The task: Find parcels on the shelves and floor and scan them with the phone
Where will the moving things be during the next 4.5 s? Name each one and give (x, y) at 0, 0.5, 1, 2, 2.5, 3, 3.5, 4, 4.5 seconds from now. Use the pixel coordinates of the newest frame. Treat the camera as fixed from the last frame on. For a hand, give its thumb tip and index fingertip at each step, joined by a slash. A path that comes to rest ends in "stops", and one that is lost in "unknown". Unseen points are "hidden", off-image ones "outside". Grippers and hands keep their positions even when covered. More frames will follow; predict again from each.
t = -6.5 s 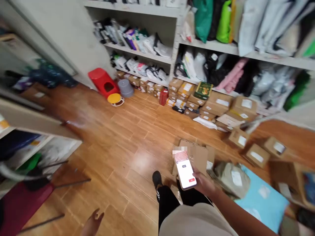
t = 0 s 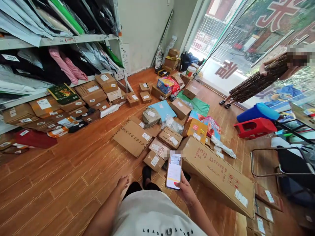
smartphone: (174, 171) (176, 214) (208, 213) (205, 175) (279, 220) outside outside outside outside
right hand: (175, 184)/(176, 164) (175, 235)/(178, 201) (217, 230)/(207, 200) unknown

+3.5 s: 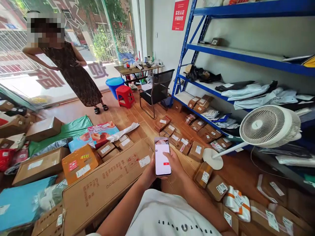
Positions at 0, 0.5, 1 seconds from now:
smartphone: (162, 157) (162, 127) (174, 112)
left hand: (155, 159)/(159, 151) (157, 126)/(160, 124) (170, 110)/(170, 111)
right hand: (163, 154)/(162, 150) (165, 125)/(162, 123) (177, 111)/(173, 112)

